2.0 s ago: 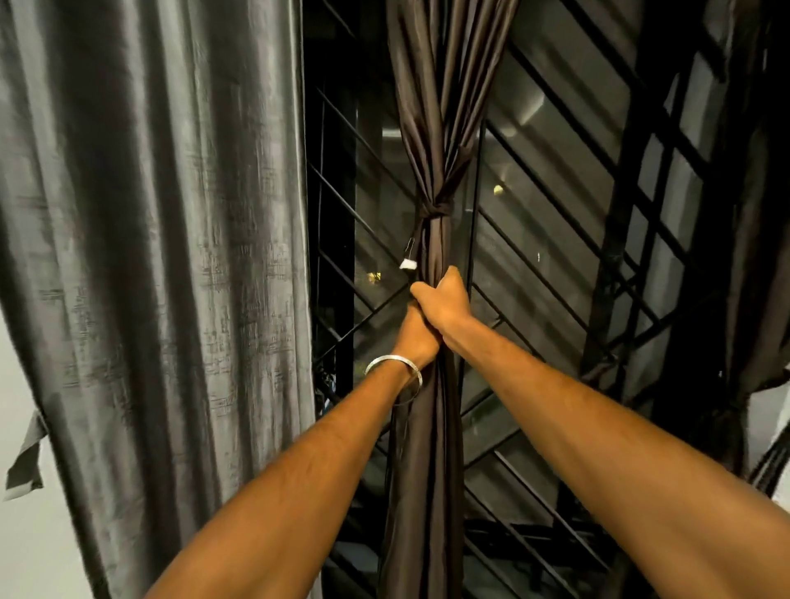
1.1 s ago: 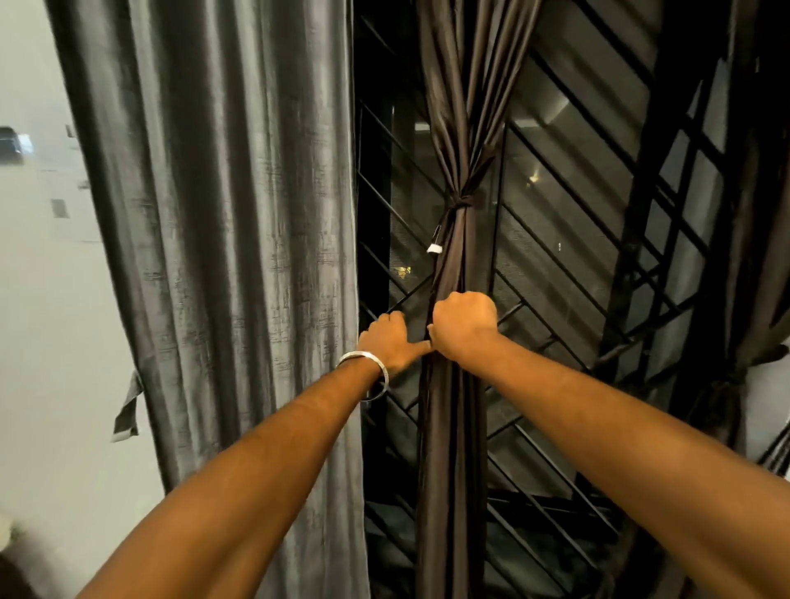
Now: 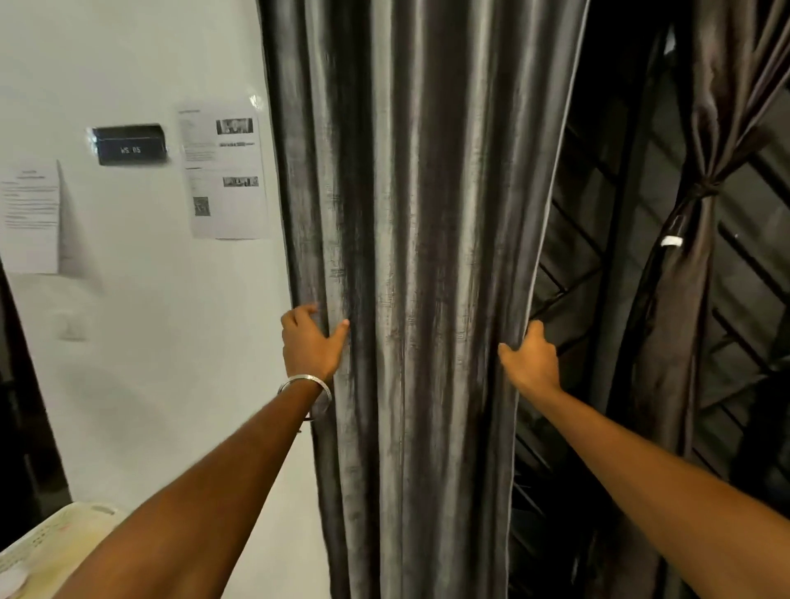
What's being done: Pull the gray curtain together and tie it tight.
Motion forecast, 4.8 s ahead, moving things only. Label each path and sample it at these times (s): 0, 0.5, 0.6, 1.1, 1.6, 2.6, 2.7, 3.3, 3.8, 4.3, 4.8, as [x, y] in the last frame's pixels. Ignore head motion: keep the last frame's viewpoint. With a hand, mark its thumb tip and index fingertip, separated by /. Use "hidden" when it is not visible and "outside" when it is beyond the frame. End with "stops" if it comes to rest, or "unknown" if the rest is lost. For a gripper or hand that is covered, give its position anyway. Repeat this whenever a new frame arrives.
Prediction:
gray curtain: [413, 290] [414, 289] [414, 289] [405, 293] [393, 291] [409, 293] stops
left hand: [347, 320]/[317, 309] [362, 323]/[319, 310] [371, 322]/[333, 311] [396, 338]/[395, 347] [416, 336]/[428, 341] [403, 349]/[391, 335] [422, 358]/[403, 339] [415, 376]/[422, 363] [414, 378]/[417, 364] [418, 368]/[418, 367] [419, 369]/[397, 389]
right hand: [504, 346]/[521, 340] [488, 339]/[503, 341] [498, 341]/[503, 340] [447, 350]/[459, 347] [406, 371]/[428, 340] [401, 380]/[399, 357] [395, 381]/[396, 360] [385, 407]/[378, 397] [414, 410]/[413, 417] [427, 373]/[424, 379] [405, 385]/[409, 397]

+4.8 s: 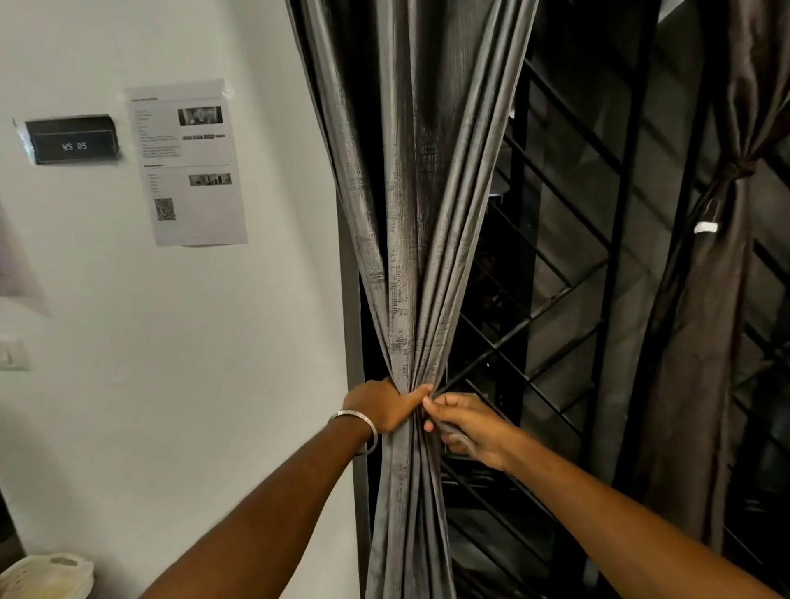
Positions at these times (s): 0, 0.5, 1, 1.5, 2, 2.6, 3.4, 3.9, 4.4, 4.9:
left hand: [434, 382]/[406, 403] [430, 374]/[407, 406] [420, 363]/[426, 412] [421, 385]/[432, 436] [423, 391]/[437, 413] [424, 396]/[425, 409] [413, 413]/[416, 421] [416, 417]/[418, 419] [408, 424]/[418, 422] [404, 425]/[411, 418]
right hand: [420, 402]/[426, 415] [397, 420]/[397, 432] [401, 427]/[398, 436] [426, 412]/[412, 422] [418, 414]/[406, 437] [438, 409]/[444, 423] [423, 401]/[411, 422] [413, 420]/[422, 417] [421, 434]/[417, 415] [418, 424]/[419, 413]

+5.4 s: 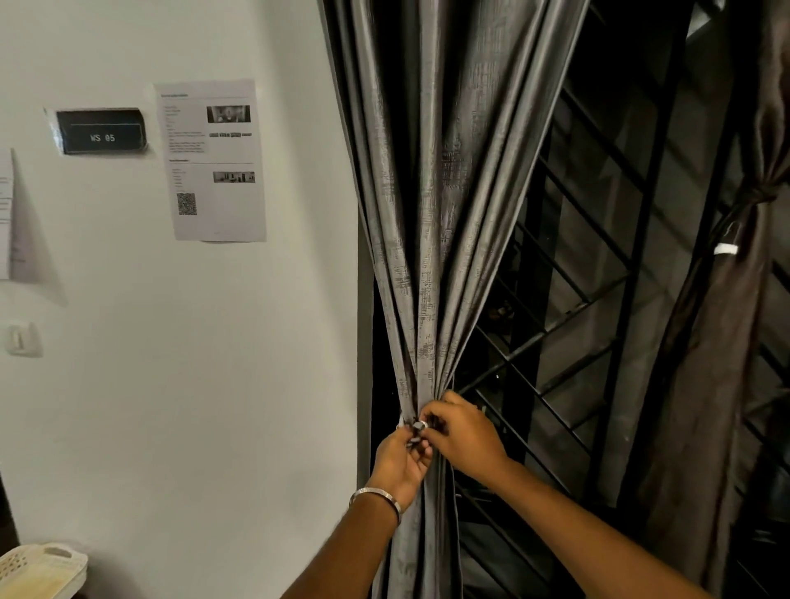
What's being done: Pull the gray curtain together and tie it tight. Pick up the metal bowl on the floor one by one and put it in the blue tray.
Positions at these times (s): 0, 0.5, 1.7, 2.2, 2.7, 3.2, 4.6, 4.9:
gray curtain: [432, 303] [438, 299] [437, 306] [439, 310] [431, 323] [429, 323] outside outside
left hand: [411, 427]/[422, 427] [417, 429]/[428, 424] [405, 448]/[410, 447] [432, 478]/[402, 458] [429, 480]/[418, 464] [415, 497]/[407, 479] outside outside
right hand: [423, 430]/[421, 421] [425, 426]/[412, 417] [452, 382]/[458, 370] [412, 426]/[467, 368] [396, 452]/[398, 437] [398, 464]/[415, 453] outside outside

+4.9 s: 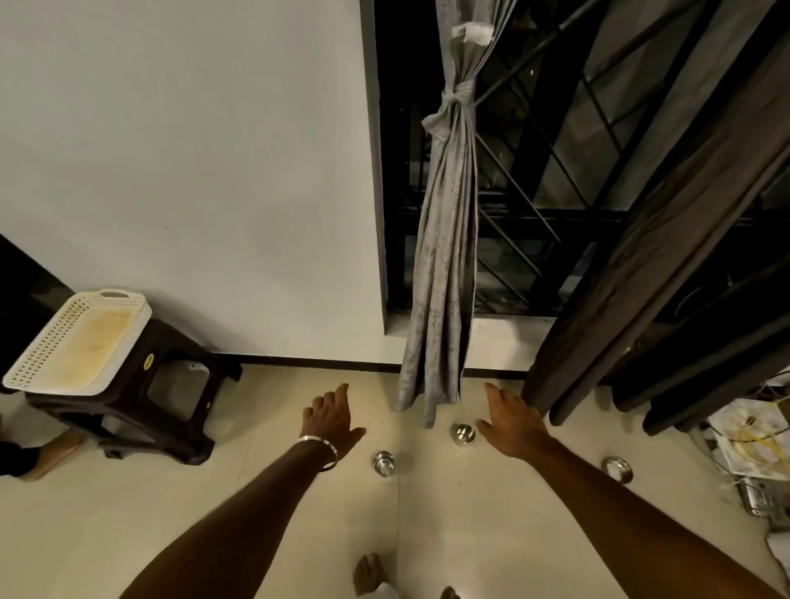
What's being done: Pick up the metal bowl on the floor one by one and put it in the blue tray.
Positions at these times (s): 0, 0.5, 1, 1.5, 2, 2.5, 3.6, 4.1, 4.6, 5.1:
small steel bowl: [384, 463] [384, 463] [384, 463] [384, 463] [383, 461] [393, 445] outside outside outside outside
left hand: [368, 426]/[343, 382] [343, 426]/[327, 392] [360, 454]/[348, 426] [380, 469]/[371, 442] [381, 467]/[378, 451] [387, 452]/[387, 431] outside outside outside outside
right hand: [475, 419]/[488, 383] [406, 423]/[416, 395] [386, 458]/[394, 436] [390, 470]/[390, 444] [382, 467]/[384, 448] [391, 454]/[397, 431] outside outside outside outside

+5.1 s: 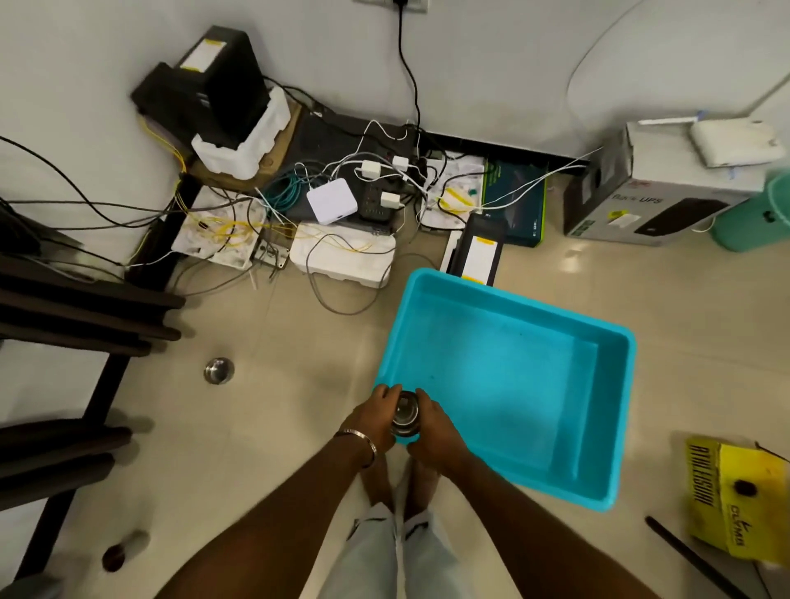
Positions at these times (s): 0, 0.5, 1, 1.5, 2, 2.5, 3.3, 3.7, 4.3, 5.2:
steel tumbler: [122, 553] [122, 553] [122, 553] [122, 553] [122, 553] [122, 553] [122, 553] [122, 553] [122, 553] [105, 563]
left hand: [395, 432]/[398, 382] [395, 432]/[395, 384] [395, 432]/[395, 382] [374, 425]/[364, 376] [264, 484]/[220, 434] outside outside outside outside [96, 578]/[79, 573]
right hand: [411, 446]/[418, 393] [398, 442]/[415, 386] [402, 436]/[416, 384] [385, 426]/[403, 377] [301, 457]/[290, 397] [149, 577]/[113, 524] outside outside [83, 591]/[59, 577] [100, 578]/[83, 560]

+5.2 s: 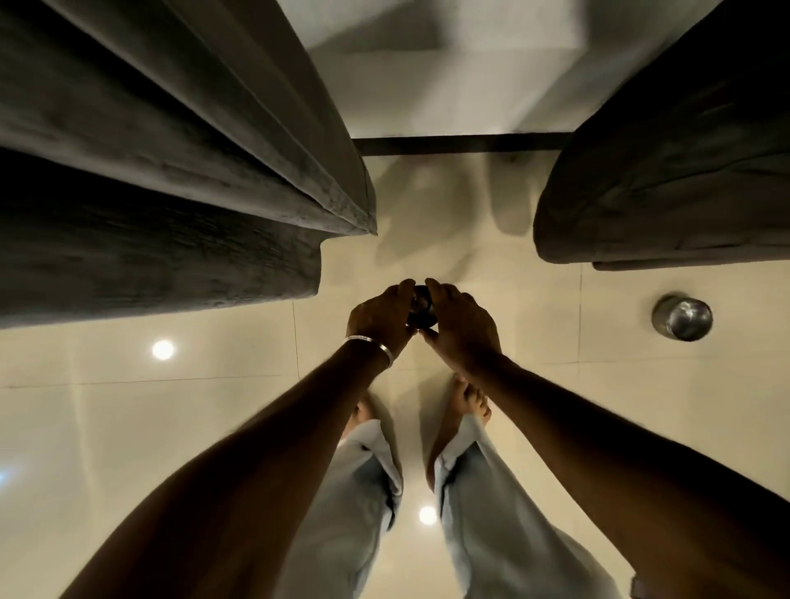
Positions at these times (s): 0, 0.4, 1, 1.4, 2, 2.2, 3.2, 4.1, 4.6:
steel tumbler: [421, 306] [483, 359] hidden hidden hidden hidden outside outside outside
left hand: [418, 322]/[410, 281] [484, 400]/[476, 331] unknown
right hand: [419, 330]/[431, 282] [486, 409]/[520, 312] unknown

